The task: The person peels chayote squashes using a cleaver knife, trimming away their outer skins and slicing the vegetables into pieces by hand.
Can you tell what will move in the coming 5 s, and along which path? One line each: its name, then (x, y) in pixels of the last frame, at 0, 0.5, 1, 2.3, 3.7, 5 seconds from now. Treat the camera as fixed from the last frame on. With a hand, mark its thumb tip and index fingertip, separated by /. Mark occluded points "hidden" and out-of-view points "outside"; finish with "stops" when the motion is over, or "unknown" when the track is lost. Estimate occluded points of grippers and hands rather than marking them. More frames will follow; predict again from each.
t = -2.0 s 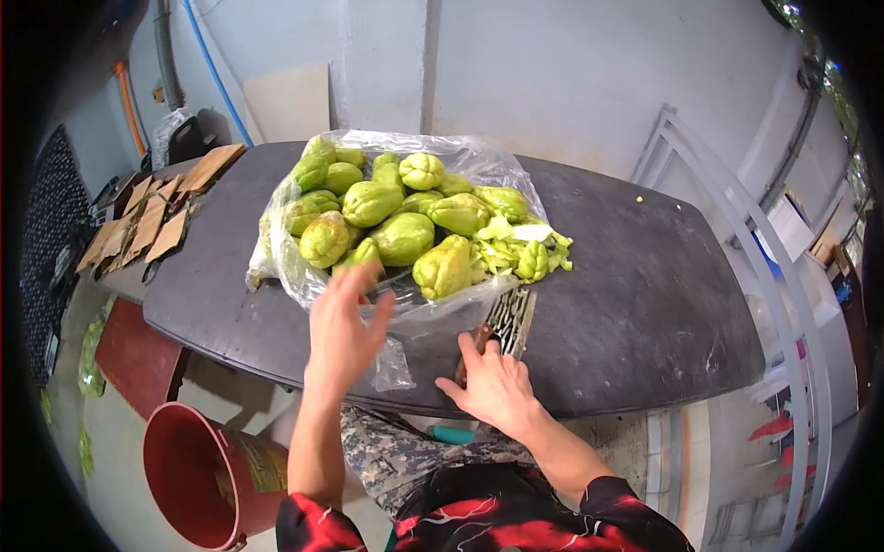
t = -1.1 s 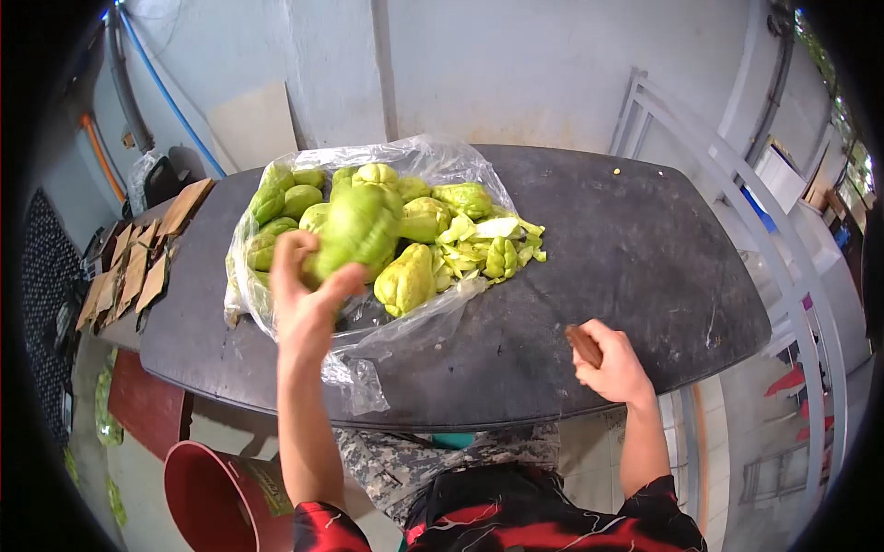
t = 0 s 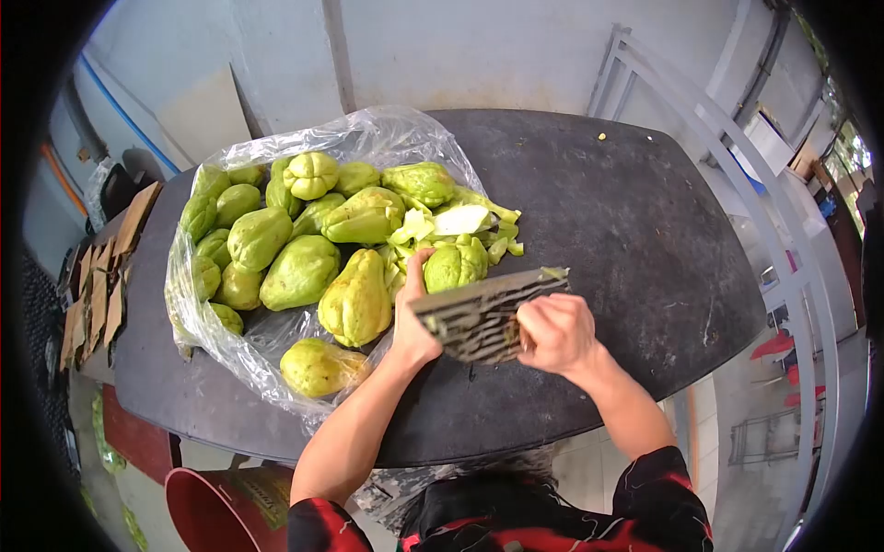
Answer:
cleaver with patterned blade and wooden handle: (486, 317) (472, 338) (475, 337) (527, 267) (502, 313) (511, 267)
green chayote squash: (453, 275) (463, 285) (463, 289) (472, 294) (440, 304) (435, 288)
left hand: (468, 309)/(433, 253) (479, 307)/(445, 257) (481, 314)/(446, 262) (465, 312)/(465, 276) (462, 335)/(440, 266) (422, 280)/(449, 258)
right hand: (523, 326)/(534, 327) (512, 342)/(524, 346) (515, 344)/(527, 346) (546, 297)/(563, 293) (536, 332)/(551, 332) (539, 308)/(556, 305)

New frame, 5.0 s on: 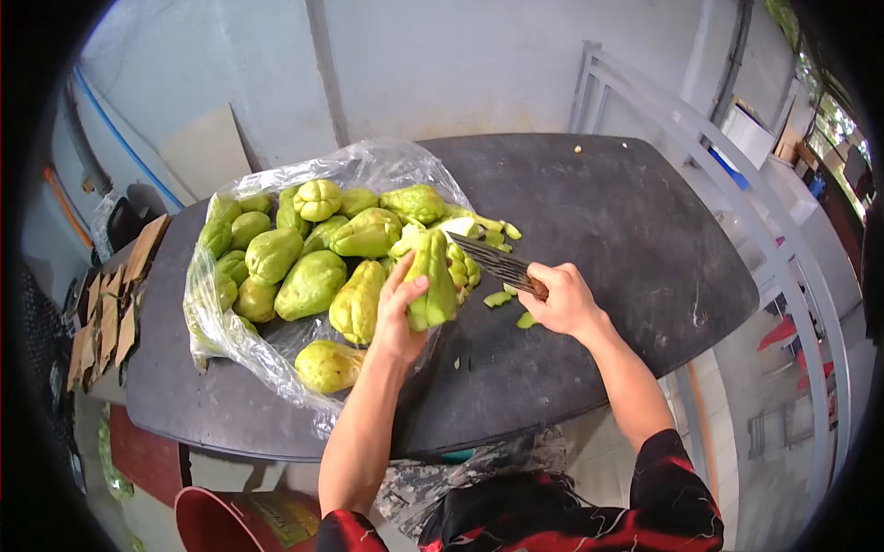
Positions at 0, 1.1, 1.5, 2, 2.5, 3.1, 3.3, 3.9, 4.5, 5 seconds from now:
cleaver with patterned blade and wooden handle: (495, 262) (535, 256) (507, 222) (437, 333) (452, 313) (459, 309) (466, 307) (460, 320) (485, 289) (509, 253)
green chayote squash: (430, 280) (436, 261) (423, 270) (425, 278) (419, 277) (424, 278) (427, 272) (438, 279) (447, 301) (448, 296)
left hand: (418, 271)/(441, 257) (408, 233)/(442, 232) (398, 246)/(430, 243) (396, 258)/(439, 261) (390, 265)/(430, 258) (391, 268)/(425, 262) (397, 263)/(432, 260) (417, 270)/(439, 263) (419, 275)/(439, 262) (424, 271)/(456, 269)
right hand: (523, 296)/(538, 291) (537, 273)/(555, 281) (520, 254)/(538, 269) (478, 334)/(490, 333) (488, 318)/(500, 319) (502, 318)/(511, 315) (506, 315)/(517, 316) (501, 332)/(516, 326) (514, 305)/(522, 301) (530, 277)/(540, 273)

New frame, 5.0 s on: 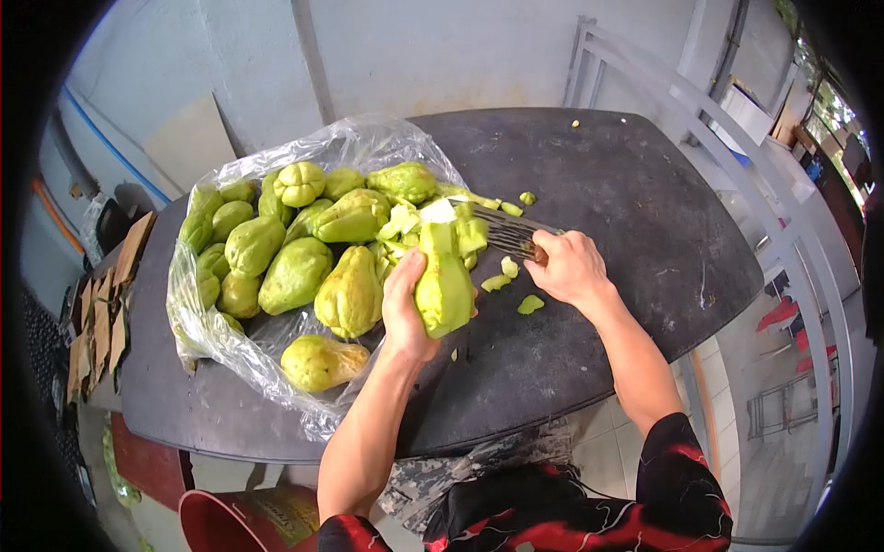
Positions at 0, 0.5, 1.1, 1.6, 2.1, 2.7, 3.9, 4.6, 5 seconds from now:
cleaver with patterned blade and wooden handle: (508, 233) (489, 258) (480, 241) (440, 326) (460, 298) (461, 305) (480, 274) (494, 242) (523, 236)
green chayote squash: (442, 283) (418, 272) (419, 274) (416, 276) (407, 273) (425, 275) (435, 296) (421, 276) (479, 310)
left hand: (414, 256)/(450, 252) (380, 249)/(414, 233) (382, 250)/(416, 240) (374, 253)/(427, 248) (366, 253)/(411, 243) (384, 256)/(427, 248) (396, 261)/(426, 242) (382, 255)/(425, 235) (480, 340)/(496, 255)
right hand: (532, 259)/(543, 254) (513, 280)/(524, 274) (508, 280)/(523, 278) (487, 323)/(500, 325) (502, 310)/(512, 309) (501, 315)/(512, 311) (510, 293)/(523, 289) (513, 270)/(530, 269) (539, 265)/(547, 258)

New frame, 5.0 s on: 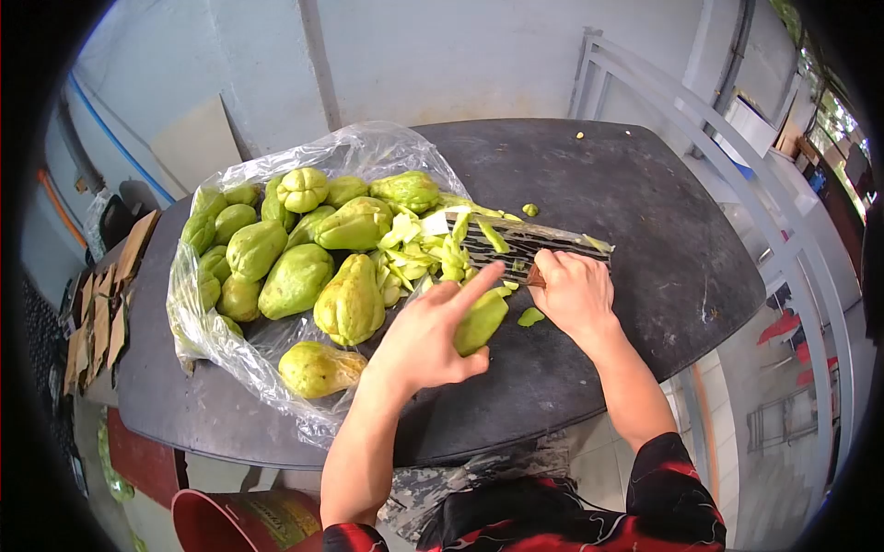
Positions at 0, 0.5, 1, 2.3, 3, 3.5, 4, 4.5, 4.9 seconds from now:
cleaver with patterned blade and wooden handle: (525, 248) (540, 258) (527, 231) (476, 299) (479, 303) (481, 303) (474, 306) (503, 238) (496, 263)
green chayote squash: (478, 322) (480, 292) (436, 273) (390, 283) (400, 285) (414, 290) (421, 293) (436, 299) (434, 290)
left hand: (479, 352)/(496, 267) (487, 318)/(489, 227) (427, 246)/(439, 237) (351, 264)/(393, 245) (361, 264)/(394, 242) (382, 265)/(410, 234) (394, 275)/(419, 234) (401, 275)/(434, 245) (411, 267)/(428, 238)
right hand: (540, 278)/(548, 270) (559, 281)/(567, 276) (559, 269)/(569, 265) (516, 316)/(524, 316) (518, 320)/(528, 320) (520, 317)/(534, 317) (516, 322)/(528, 322) (531, 271)/(545, 268) (483, 301)/(513, 298)

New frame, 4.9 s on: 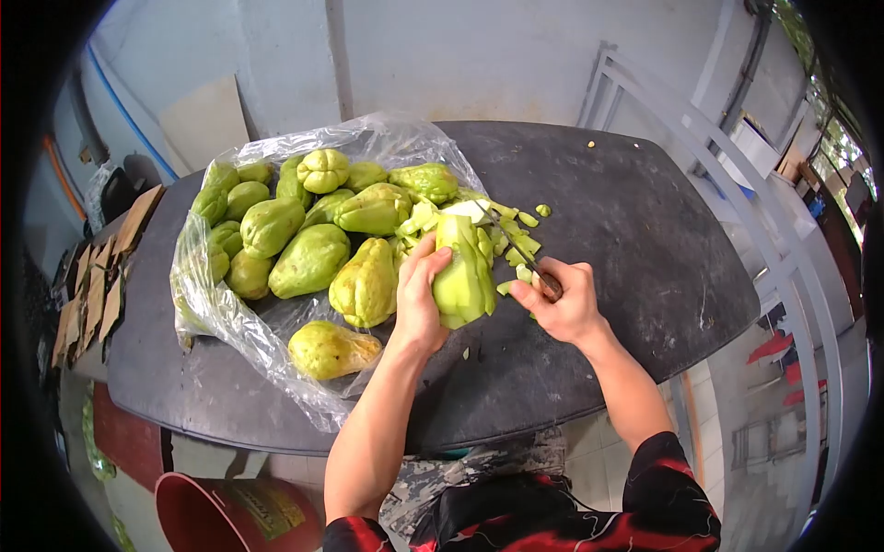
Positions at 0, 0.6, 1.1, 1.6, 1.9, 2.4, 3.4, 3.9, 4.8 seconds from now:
cleaver with patterned blade and wooden handle: (521, 253) (507, 258) (471, 315) (497, 284) (500, 285) (497, 290) (501, 284) (506, 285) (520, 247)
green chayote squash: (461, 273) (438, 268) (432, 264) (412, 265) (417, 267) (417, 269) (423, 271) (427, 272) (453, 284)
left hand: (443, 248)/(456, 224) (412, 240)/(453, 228) (398, 246)/(434, 232) (372, 242)/(406, 220) (376, 247)/(410, 226) (372, 247)/(411, 225) (382, 248)/(421, 225) (384, 249)/(426, 225) (414, 254)/(455, 235)
right hand: (508, 287)/(533, 288) (526, 289)/(541, 289) (514, 322)/(529, 323) (527, 305)/(539, 304) (534, 306)/(549, 307) (534, 307)/(547, 309) (537, 306)/(551, 306) (538, 307)/(553, 307) (536, 278)/(549, 278)

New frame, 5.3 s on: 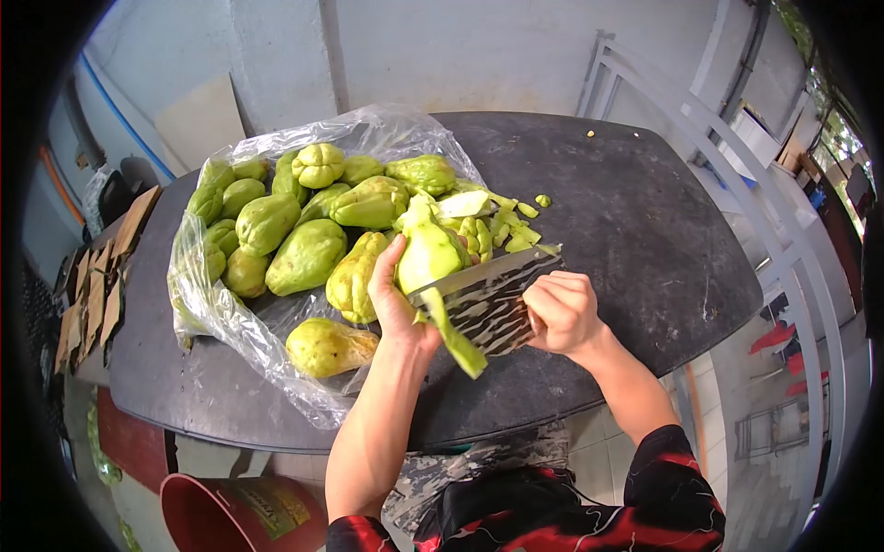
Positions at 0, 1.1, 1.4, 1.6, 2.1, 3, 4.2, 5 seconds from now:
cleaver with patterned blade and wooden handle: (486, 304) (506, 279) (505, 278) (512, 262) (522, 227) (504, 237) (501, 280) (504, 281)
green chayote squash: (430, 258) (433, 270) (436, 271) (450, 275) (447, 266) (432, 261) (421, 264) (433, 271)
left hand: (392, 236)/(439, 225) (395, 241)/(436, 220) (402, 242)/(443, 223) (412, 247)/(451, 227) (428, 243)/(439, 219) (404, 230)/(429, 222) (387, 239)/(416, 220) (410, 256)/(427, 211)
right hand: (526, 307)/(542, 310) (533, 300)/(550, 298) (532, 302)/(551, 300) (536, 286)/(551, 286) (538, 264)/(553, 266) (521, 273)/(540, 275) (531, 299)/(542, 298) (532, 304)/(548, 300)

